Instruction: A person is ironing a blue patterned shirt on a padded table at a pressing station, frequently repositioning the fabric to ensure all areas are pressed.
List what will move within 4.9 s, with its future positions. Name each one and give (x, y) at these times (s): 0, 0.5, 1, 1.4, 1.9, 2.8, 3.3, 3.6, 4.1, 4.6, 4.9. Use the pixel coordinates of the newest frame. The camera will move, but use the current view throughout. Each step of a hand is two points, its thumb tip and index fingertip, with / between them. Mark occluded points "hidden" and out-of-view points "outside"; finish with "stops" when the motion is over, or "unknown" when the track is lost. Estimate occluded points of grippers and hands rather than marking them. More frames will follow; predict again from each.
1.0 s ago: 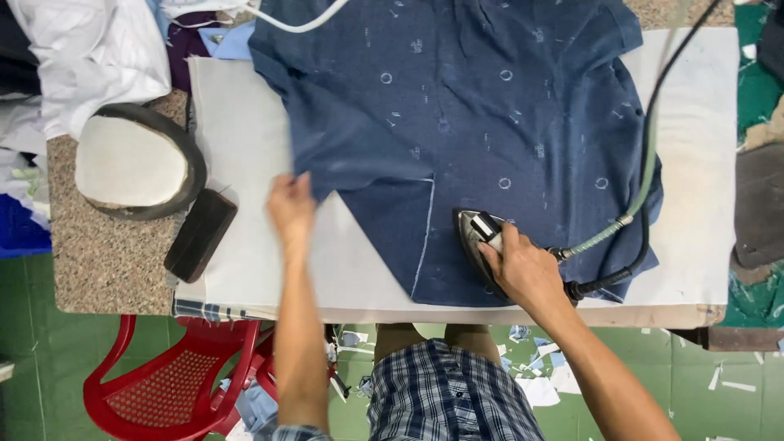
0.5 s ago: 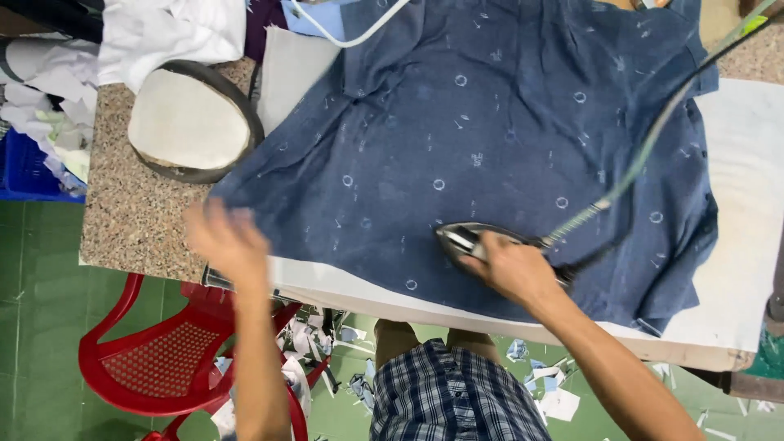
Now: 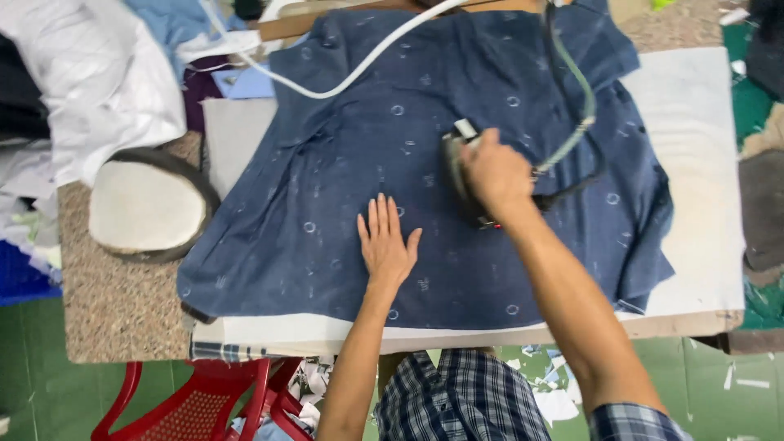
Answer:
blue patterned shirt: (435, 178) (435, 178) (435, 178) (435, 178) (435, 178) (435, 178) (435, 178) (448, 184) (447, 193) (444, 211) (439, 206)
steam iron with hose: (475, 178) (565, 305) (405, 312) (320, 299) (497, 323) outside outside stops
left hand: (419, 229)/(390, 201) (417, 253)/(392, 223) (317, 289)/(289, 269) (295, 305)/(259, 285) (374, 298)/(344, 272) (430, 346)/(395, 326) (365, 346)/(348, 335) (327, 328)/(316, 311) (297, 347)/(288, 339) (316, 385)/(305, 374) (423, 305)/(409, 279)
right hand: (462, 152)/(487, 149) (526, 330)/(535, 308) (389, 325)/(405, 304) (300, 295)/(326, 279) (455, 292)/(476, 289) outside unknown

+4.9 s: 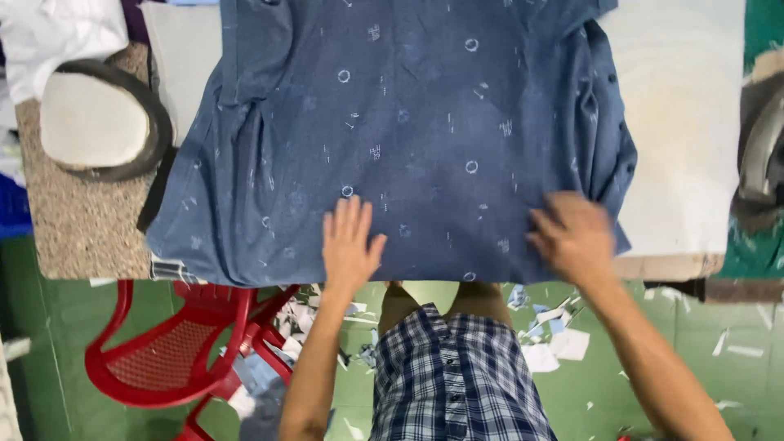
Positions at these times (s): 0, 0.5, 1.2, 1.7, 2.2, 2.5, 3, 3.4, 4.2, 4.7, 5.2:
blue patterned shirt: (410, 129) (410, 129) (410, 129) (410, 129) (410, 129) (410, 129) (410, 129) (410, 129) (413, 125) (412, 126) (414, 171)
steam iron with hose: (764, 153) (764, 153) (598, 188) (362, 101) (421, 97) (360, 195) (472, 232) (714, 145) (706, 108) stops
left hand: (377, 232)/(362, 204) (566, 255)/(535, 209) (350, 207)/(317, 180) (322, 142)/(299, 115) (317, 143)/(295, 113) (291, 147)/(285, 117) (329, 150)/(306, 119) (356, 162)/(323, 130) (279, 248)/(254, 245) (266, 272)/(260, 279) (287, 315)/(267, 309)

